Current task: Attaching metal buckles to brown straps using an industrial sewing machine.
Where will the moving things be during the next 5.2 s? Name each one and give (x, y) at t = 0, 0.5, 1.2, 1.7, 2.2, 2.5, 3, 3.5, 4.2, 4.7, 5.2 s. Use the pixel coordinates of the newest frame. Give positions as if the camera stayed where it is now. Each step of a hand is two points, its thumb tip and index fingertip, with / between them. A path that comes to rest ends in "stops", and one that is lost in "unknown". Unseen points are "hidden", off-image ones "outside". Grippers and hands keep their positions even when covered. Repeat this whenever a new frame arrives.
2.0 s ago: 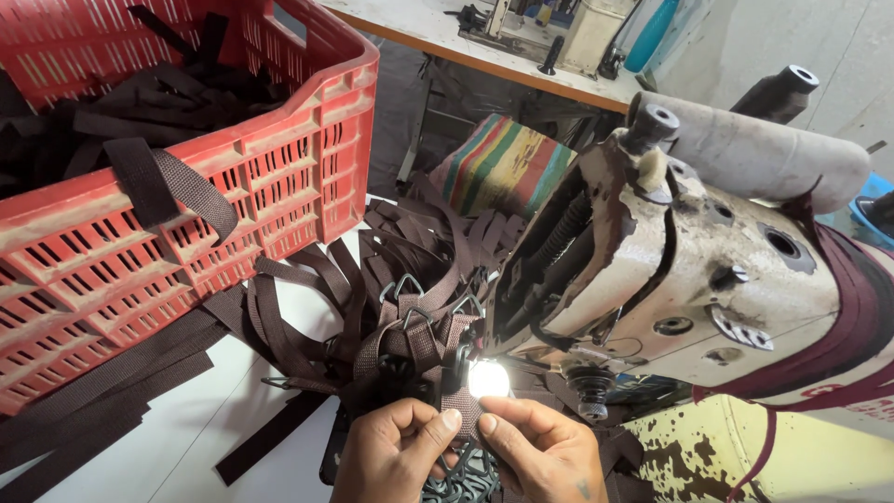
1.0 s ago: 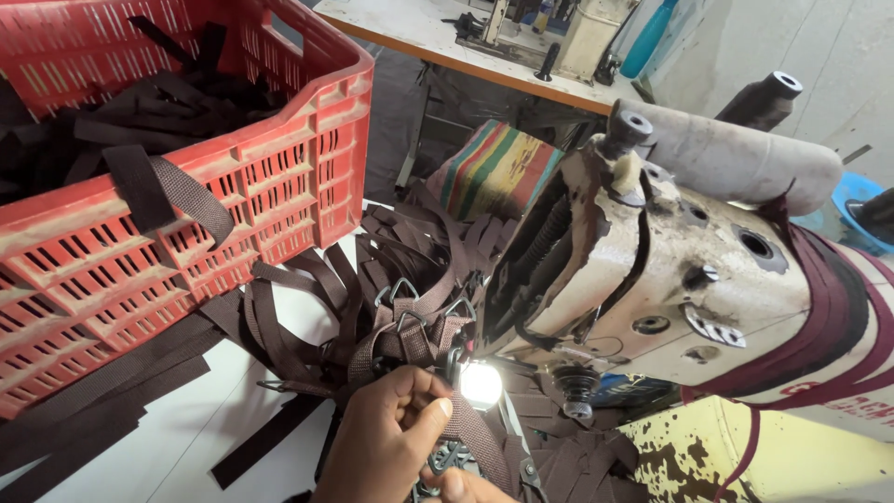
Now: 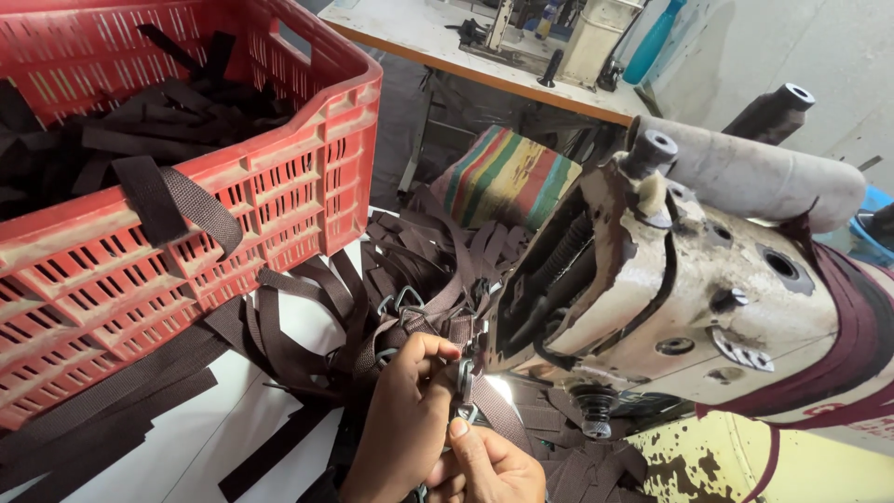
long brown strap: (497, 411) (499, 409) (450, 336) (443, 336) (444, 338) (443, 336) (450, 354) (451, 412) (404, 465) (404, 465) hidden
short brown strap: hidden hidden hidden hidden hidden hidden hidden (456, 380) (443, 331) stops
triangular metal buckle: (465, 412) (466, 402) (470, 399) (470, 406) (473, 406) (475, 407) (476, 402) (474, 366) (472, 318) stops
left hand: (453, 372)/(460, 361) (454, 367)/(462, 358) (446, 382)/(454, 346) (448, 397)/(450, 355) (451, 401)/(456, 358) (452, 401)/(457, 356) (426, 385)/(428, 358) (450, 462)/(447, 409) (366, 446)/(365, 429) (385, 438)/(384, 413) (423, 493)/(431, 490)
right hand: (464, 428)/(440, 441) (464, 422)/(439, 442) (482, 418)/(477, 441) (494, 397)/(498, 393) (495, 394)/(499, 393) (497, 393)/(500, 392) (502, 397)/(508, 393) (476, 437)/(480, 429) (571, 442)/(566, 432) (546, 433)/(552, 430) (589, 462)/(595, 465)

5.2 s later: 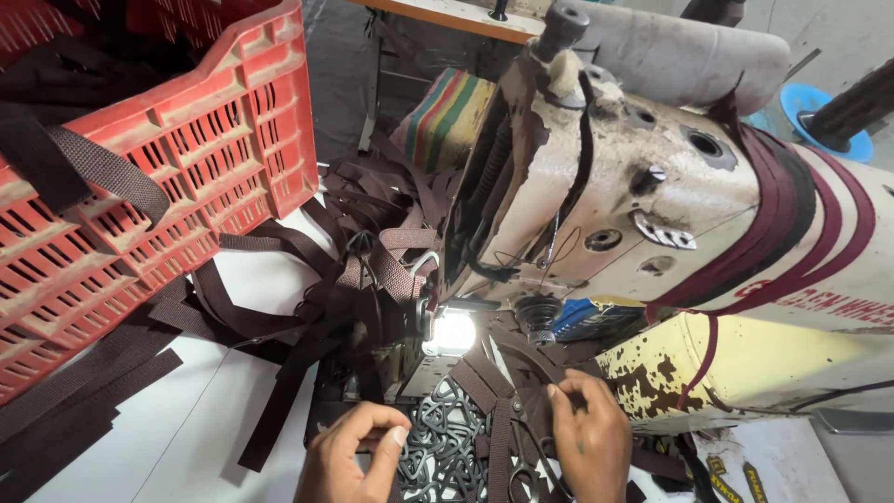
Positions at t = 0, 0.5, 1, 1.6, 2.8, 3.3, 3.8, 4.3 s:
short brown strap: hidden (407, 420) (416, 431) (425, 457) (428, 410) (428, 437) (430, 432) (428, 414)
triangular metal buckle: hidden hidden (452, 412) (447, 445) (450, 416) (429, 408) (433, 404) (426, 386)
left hand: (395, 439)/(403, 436) (398, 440)/(411, 409) (387, 453)/(405, 429) (384, 470)/(424, 444) (388, 412)/(388, 388) (407, 416)/(408, 373) (409, 421)/(411, 386) (413, 406)/(413, 384)
right hand: (556, 395)/(562, 397) (436, 447)/(442, 445) (468, 424)/(469, 407) (464, 438)/(448, 437) (482, 429)/(480, 418) (438, 455)/(437, 454) (440, 445)/(443, 455) unknown

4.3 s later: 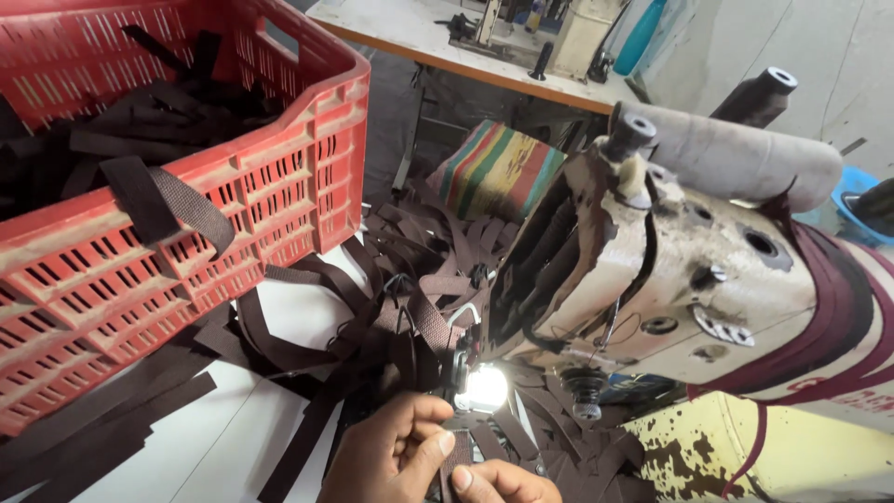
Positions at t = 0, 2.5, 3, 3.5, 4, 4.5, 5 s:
short brown strap: (458, 456) (464, 409) (459, 403) (459, 406) (458, 402) (454, 400) (451, 397)
long brown strap: hidden (401, 445) (522, 444) (477, 419) (469, 419) (489, 425) (483, 422)
left hand: (444, 446)/(445, 423) (361, 502)/(374, 494) (461, 426)/(459, 437) (451, 417)/(448, 437) (451, 412)/(442, 431) (454, 406)/(458, 398) (447, 399)/(450, 398)

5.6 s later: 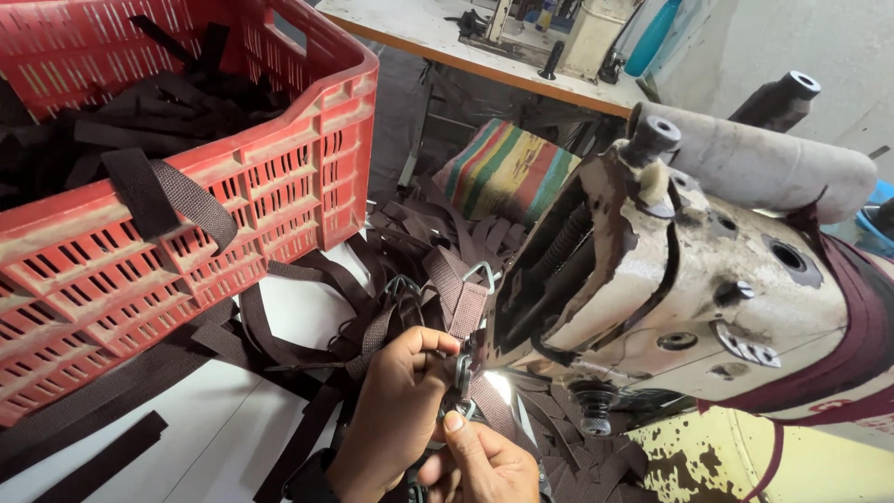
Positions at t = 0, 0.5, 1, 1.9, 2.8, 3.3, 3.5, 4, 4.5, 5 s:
short brown strap: hidden hidden hidden hidden hidden (453, 392) (452, 383) (443, 355) stops
triangular metal buckle: (464, 409) (465, 401) (467, 401) (481, 405) (479, 403) (476, 370) (475, 357) (473, 326) stops
long brown strap: (496, 409) (499, 401) (505, 394) (453, 286) (460, 291) (456, 420) (462, 420) (456, 445) (448, 481) (448, 481)
left hand: (449, 370)/(463, 356) (451, 363)/(466, 350) (440, 380)/(484, 357) (447, 380)/(441, 334) (445, 372)/(461, 363) (440, 452)/(439, 403) (452, 454)/(456, 411) (401, 467)/(408, 434) (396, 397)/(395, 355) (418, 492)/(434, 486)
right hand: (455, 423)/(430, 434) (460, 411)/(435, 434) (464, 418)/(447, 430) (504, 389)/(503, 390) (504, 390)/(505, 388) (482, 428)/(477, 435) (467, 439)/(455, 441) (559, 424)/(555, 430) (580, 454)/(587, 446) (483, 481)/(481, 464)

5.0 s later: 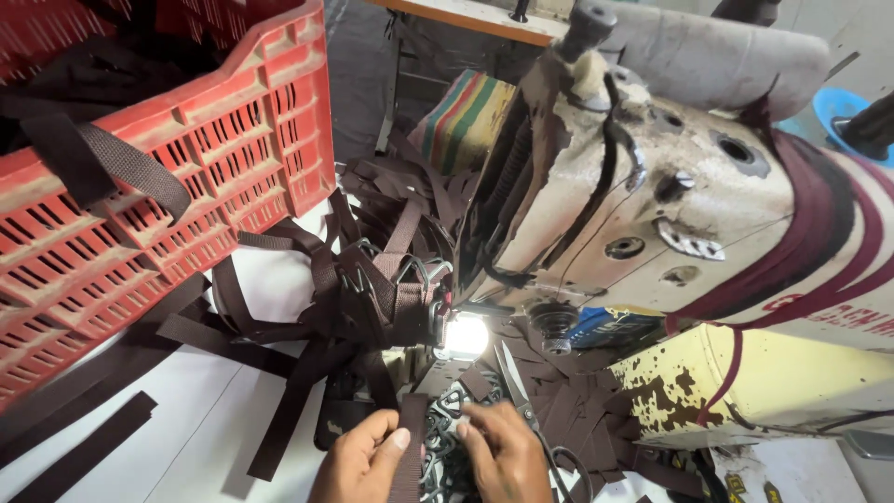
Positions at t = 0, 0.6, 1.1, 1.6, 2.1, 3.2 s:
short brown strap: (409, 444) (413, 440) (443, 451) (416, 443) (436, 444) (440, 396)
triangular metal buckle: hidden (463, 429) (436, 466) (444, 442) (431, 412) (439, 362)
left hand: (400, 442)/(416, 436) (379, 461)/(407, 425) (412, 453)/(420, 435) (412, 457)/(419, 412) (417, 431)/(414, 360) (429, 386)/(424, 365)
right hand: (462, 427)/(460, 412) (482, 432)/(469, 419) (455, 454)/(436, 442) (465, 442)/(465, 430) (445, 458)/(450, 458) unknown

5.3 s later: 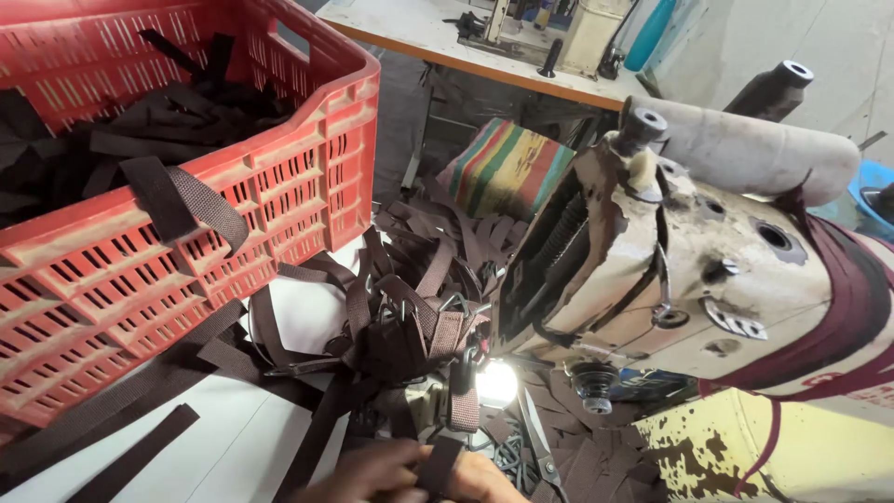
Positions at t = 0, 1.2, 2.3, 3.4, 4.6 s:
triangular metal buckle: hidden hidden hidden (454, 441) (465, 396)
long brown strap: (440, 465) (477, 415) (476, 414) (482, 424) (496, 395)
left hand: (397, 493)/(403, 454) (451, 423)/(451, 435) (456, 421)/(453, 436) (445, 405)/(451, 389) (450, 358)/(465, 344)
right hand: (452, 491)/(432, 462) (499, 421)/(490, 409) (490, 411)/(482, 400) (454, 458)/(432, 471) (463, 407)/(440, 435)

